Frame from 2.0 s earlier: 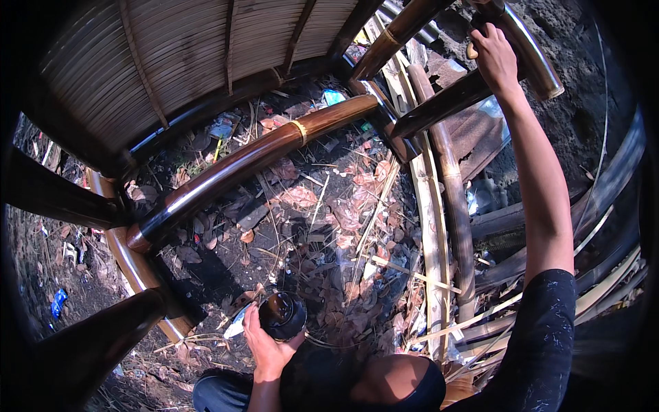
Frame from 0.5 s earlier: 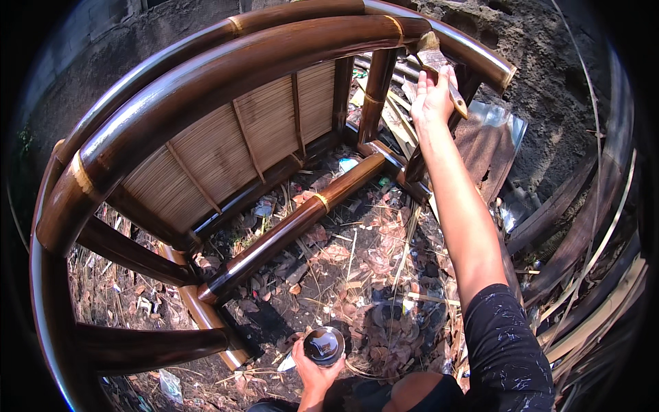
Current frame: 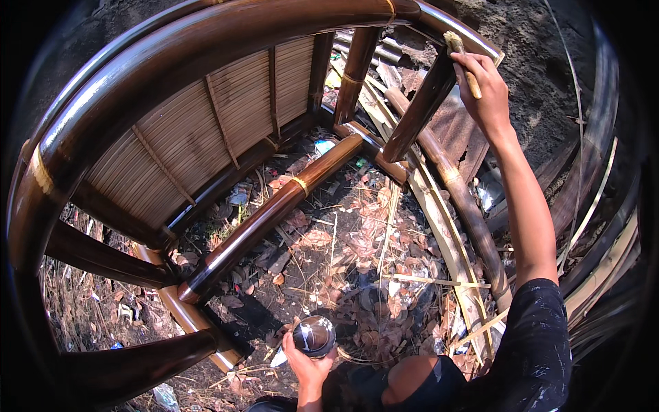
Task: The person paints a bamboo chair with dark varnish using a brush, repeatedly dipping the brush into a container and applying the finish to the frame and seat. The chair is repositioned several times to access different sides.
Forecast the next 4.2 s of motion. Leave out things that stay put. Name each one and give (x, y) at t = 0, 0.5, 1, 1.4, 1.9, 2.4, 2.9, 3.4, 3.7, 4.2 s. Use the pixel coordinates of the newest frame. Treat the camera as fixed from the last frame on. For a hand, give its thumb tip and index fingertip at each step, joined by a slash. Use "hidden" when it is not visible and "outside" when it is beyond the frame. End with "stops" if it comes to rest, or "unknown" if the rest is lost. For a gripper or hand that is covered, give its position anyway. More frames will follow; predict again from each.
wooden-handled paintbrush: (462, 62) (516, 99) (490, 110) (450, 82) (402, 132) (393, 115) (389, 129) (358, 15) (364, 22) (388, 24)
left hand: (334, 348)/(291, 332) (335, 345)/(293, 328) (332, 347)/(289, 330) (332, 346)/(289, 329) (338, 350)/(294, 330) (337, 356)/(293, 335) (334, 356)/(301, 337) (328, 355)/(292, 335) (326, 357)/(288, 337) (330, 361)/(289, 341)
right hand: (460, 68)/(456, 55) (515, 94)/(515, 88) (489, 103)/(485, 94) (447, 89)/(445, 72) (412, 137)/(404, 126) (400, 120)/(402, 116) (389, 135)/(385, 128) (360, 15)/(349, 11) (354, 22)/(357, 19) (380, 32)/(384, 30)

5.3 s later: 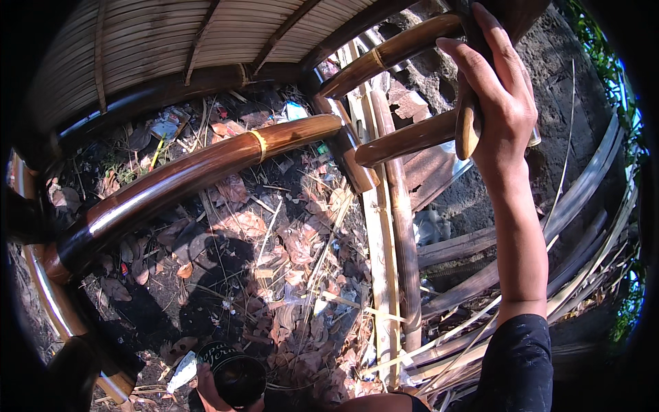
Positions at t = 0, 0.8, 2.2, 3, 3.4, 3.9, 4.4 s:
wooden-handled paintbrush: (470, 88) outside hidden hidden hidden hidden (34, 180)
left hand: (257, 389)/(215, 362) (250, 390)/(197, 362) (251, 384)/(204, 360) (252, 383)/(206, 356) (254, 384)/(206, 356) (250, 381)/(206, 349) (256, 378)/(208, 348)
right hand: (466, 60)/(443, 35) (393, 23)/(379, 9) unknown

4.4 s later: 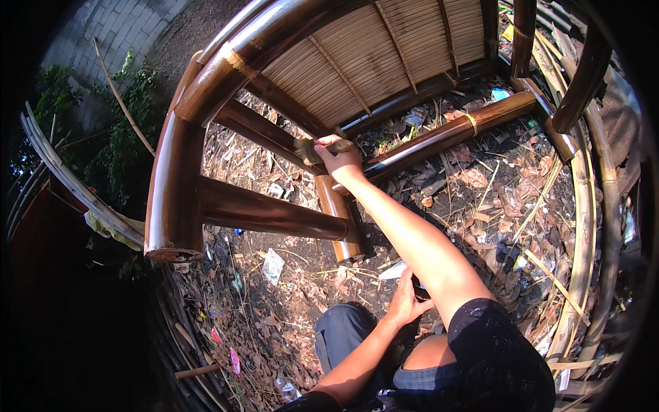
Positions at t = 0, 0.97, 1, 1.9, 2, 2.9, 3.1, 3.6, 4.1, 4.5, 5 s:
wooden-handled paintbrush: (323, 149) (539, 134) (540, 141) (523, 392) outside (115, 360) (87, 237) (138, 179) (161, 232) (160, 286) (145, 254)
open varnish can: (420, 286) (423, 279) (421, 280) outside outside (81, 318) (96, 280) (154, 192) (195, 163) (217, 169) (222, 175)
left hand: (437, 300)/(416, 262) (433, 299)/(407, 262) (432, 300)/(405, 262) outside/(190, 358) outside/(120, 352) (85, 336)/(78, 308) (100, 293)/(93, 272) (157, 202)/(149, 188) (198, 170)/(189, 161) (219, 172)/(214, 168) (229, 181)/(217, 167)
right hand: (316, 147)/(319, 144) (531, 135)/(533, 133) (534, 138)/(535, 135) (521, 377)/(518, 386) (530, 404)/(529, 406) (99, 350)/(133, 374) (83, 237)/(96, 245) (135, 180)/(142, 182) (164, 226)/(166, 235) (161, 282)/(161, 290) (147, 251)/(145, 256)

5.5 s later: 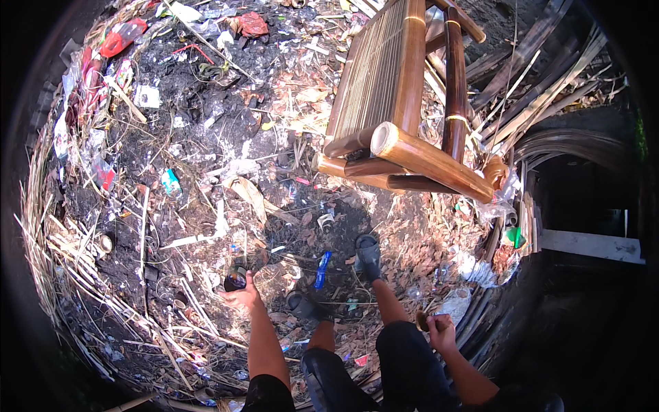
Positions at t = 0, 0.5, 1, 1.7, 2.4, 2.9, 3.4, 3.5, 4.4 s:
wooden-handled paintbrush: (432, 321) (479, 290) (534, 209) (494, 87) (485, 55) (479, 31) outside (498, 8) (476, 31)
varnished bamboo chair: (405, 103) (405, 103) (405, 103) (402, 80) (413, 89) (397, 64) (415, 48) (430, 58) (408, 104)
left hand: (249, 272)/(216, 293) (350, 267)/(339, 270) (435, 213)/(443, 217) (442, 242)/(447, 222) (463, 252)/(447, 235) (470, 208)/(452, 237) (484, 190)/(467, 235) (502, 201)/(484, 247) (409, 224)/(409, 246)
right hand: (429, 318)/(432, 323) (475, 286)/(476, 285) (534, 193)/(529, 192) (494, 63)/(486, 72) (485, 33)/(479, 41) (473, 12)/(466, 18) outside outside (454, 11)/(458, 22)

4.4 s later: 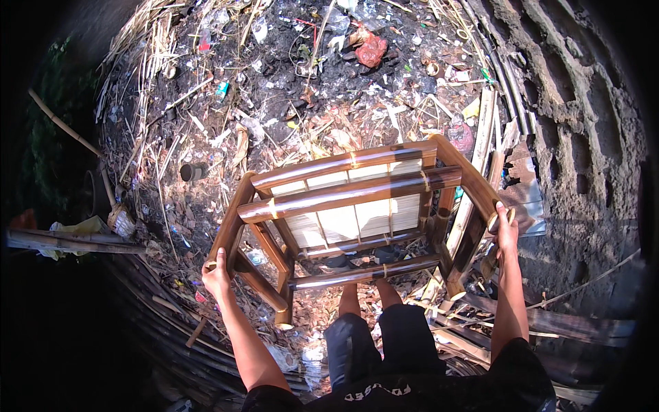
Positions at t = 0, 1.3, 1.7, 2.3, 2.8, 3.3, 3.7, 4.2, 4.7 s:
wooden-handled paintbrush: (498, 242) (476, 237) (438, 271) (292, 290) (218, 266) (184, 173) (196, 171) (197, 171) (198, 221)
varnished bamboo chair: (358, 214) (343, 210) stops
left hand: (221, 249)/(218, 259) (248, 225)/(216, 239) (303, 352)/(295, 365) (202, 355)/(202, 360) (201, 319)/(189, 320) (194, 208)/(181, 203) (202, 246)/(201, 245) (195, 287)/(195, 286) (177, 279)/(178, 276)
right hand: (500, 203)/(502, 217) (466, 213)/(468, 228) (432, 256)/(435, 264) (284, 287)/(294, 288) (213, 267)/(218, 260) (182, 174)/(185, 170) (194, 175)/(198, 171) (196, 170)/(200, 169) (202, 220)/(203, 216)

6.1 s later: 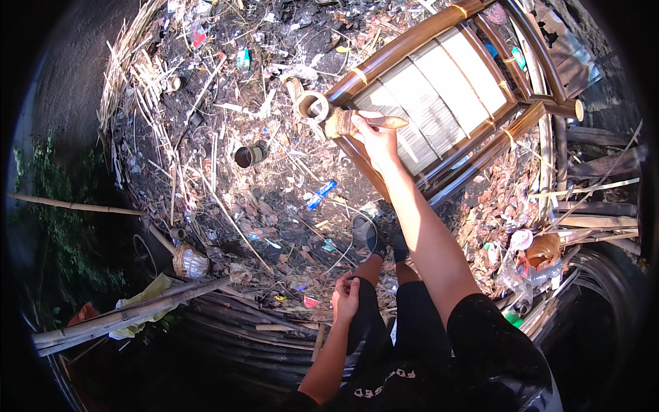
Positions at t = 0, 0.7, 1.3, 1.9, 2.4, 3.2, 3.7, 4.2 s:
wooden-handled paintbrush: (364, 123) (425, 211) (455, 191) (522, 135) (537, 132) (516, 159) (450, 213) (445, 220)
left hand: (358, 279)/(350, 273) (380, 274)/(375, 270) (395, 281)/(390, 278) (399, 279)/(393, 279) (426, 274)/(419, 278) (462, 267)/(454, 266) (443, 281)/(436, 283) (440, 282)/(433, 289)
right hand: (356, 120)/(358, 116) (424, 215)/(425, 209) (450, 196)/(449, 188) (520, 136)/(521, 129) (534, 129)/(536, 124) (513, 158)/(516, 152) (450, 214)/(449, 205) (446, 219)/(445, 209)

